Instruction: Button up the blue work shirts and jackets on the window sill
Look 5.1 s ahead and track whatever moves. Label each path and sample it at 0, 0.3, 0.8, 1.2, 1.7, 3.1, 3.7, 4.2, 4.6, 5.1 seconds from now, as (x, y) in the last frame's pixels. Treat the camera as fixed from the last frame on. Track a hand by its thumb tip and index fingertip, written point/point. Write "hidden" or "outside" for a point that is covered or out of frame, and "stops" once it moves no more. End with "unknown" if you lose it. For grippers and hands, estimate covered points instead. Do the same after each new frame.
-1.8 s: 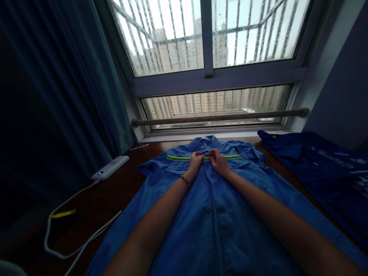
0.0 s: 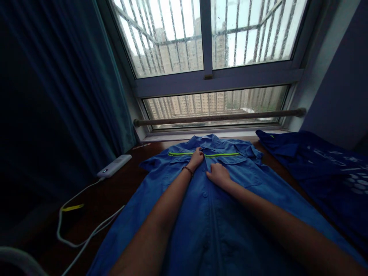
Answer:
blue work shirt with neon yellow stripe: (208, 189) (208, 189) (207, 189) (207, 189) (209, 187) (215, 185) (213, 181) stops
left hand: (205, 156)/(204, 149) (205, 168)/(205, 163) (205, 171)/(203, 171) (208, 169)/(204, 171) (208, 167)/(202, 161) (210, 170)/(209, 158) (212, 187)/(209, 185) (217, 178)/(213, 176) stops
right hand: (208, 172)/(210, 172) (211, 170)/(211, 173) (207, 169)/(203, 172) (209, 170)/(206, 170) (207, 168)/(209, 165) (217, 182)/(219, 179) (217, 174)/(218, 179) (215, 175)/(212, 175) (216, 176)/(213, 178) (216, 177)/(216, 177)

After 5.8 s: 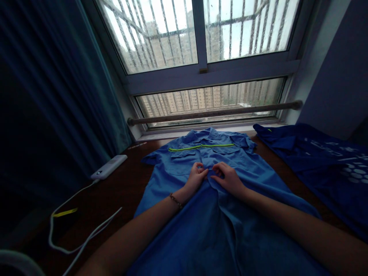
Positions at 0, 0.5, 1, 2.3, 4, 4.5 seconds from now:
left hand: (210, 169)/(203, 166) (211, 170)/(203, 165) (213, 174)/(207, 163) (221, 197)/(219, 191) (207, 189)/(203, 190) (219, 206)/(220, 198)
right hand: (213, 177)/(212, 171) (213, 177)/(208, 167) (212, 178)/(209, 169) (229, 181)/(224, 182) (221, 215)/(219, 211) unknown

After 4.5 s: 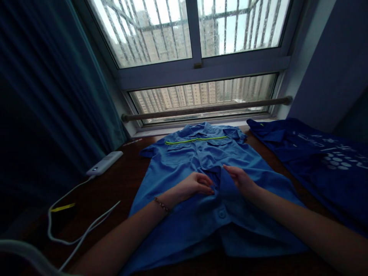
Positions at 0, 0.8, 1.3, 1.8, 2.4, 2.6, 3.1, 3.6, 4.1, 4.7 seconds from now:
left hand: (212, 193)/(214, 187) (210, 184)/(206, 176) (227, 242)/(231, 225) (209, 260)/(209, 261) (207, 199)/(202, 196) (211, 196)/(205, 193) (214, 192)/(209, 186) (210, 189)/(210, 190) (214, 182)/(211, 181) (214, 183)/(209, 179)

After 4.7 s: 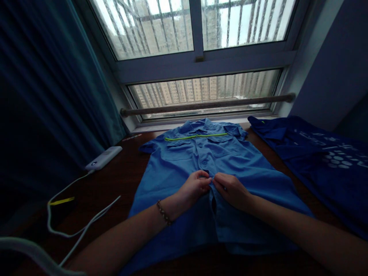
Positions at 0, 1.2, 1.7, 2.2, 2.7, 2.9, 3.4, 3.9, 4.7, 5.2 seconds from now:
blue work shirt with neon yellow stripe: (207, 165) (208, 165) (209, 154) (211, 156) (207, 159) stops
left hand: (214, 180)/(209, 176) (214, 184)/(214, 175) (209, 160)/(212, 156) (216, 187)/(214, 180) (202, 197)/(202, 194) (199, 196)/(199, 196) (207, 190)/(205, 187) (214, 193)/(215, 188) (217, 193)/(215, 193) (216, 193)/(216, 192)
right hand: (214, 182)/(218, 189) (213, 216)/(215, 201) (217, 176)/(218, 181) (225, 168)/(223, 177) (219, 191)/(224, 192) (218, 202)/(225, 206) (221, 181)/(216, 181) (224, 176)/(217, 176) (217, 195)/(211, 190) (218, 187)/(216, 188)

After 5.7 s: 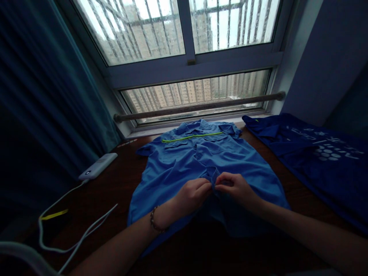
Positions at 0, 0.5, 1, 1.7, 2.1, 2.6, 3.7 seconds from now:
left hand: (211, 192)/(214, 194) (214, 196)/(218, 189) (209, 189)/(213, 191) (210, 190)/(209, 193) (212, 195)/(216, 195) (214, 204)/(221, 205) (211, 190)/(218, 188)
right hand: (215, 187)/(216, 186) (214, 190)/(215, 191) (215, 190)/(214, 185) (220, 191)/(217, 191) (221, 197)/(224, 203) (222, 199)/(230, 204) (230, 203)/(222, 207)

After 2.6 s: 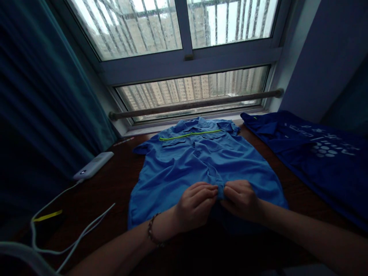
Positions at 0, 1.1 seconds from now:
left hand: (212, 202)/(219, 204) (209, 189)/(216, 186)
right hand: (221, 198)/(228, 202) (229, 202)/(221, 206)

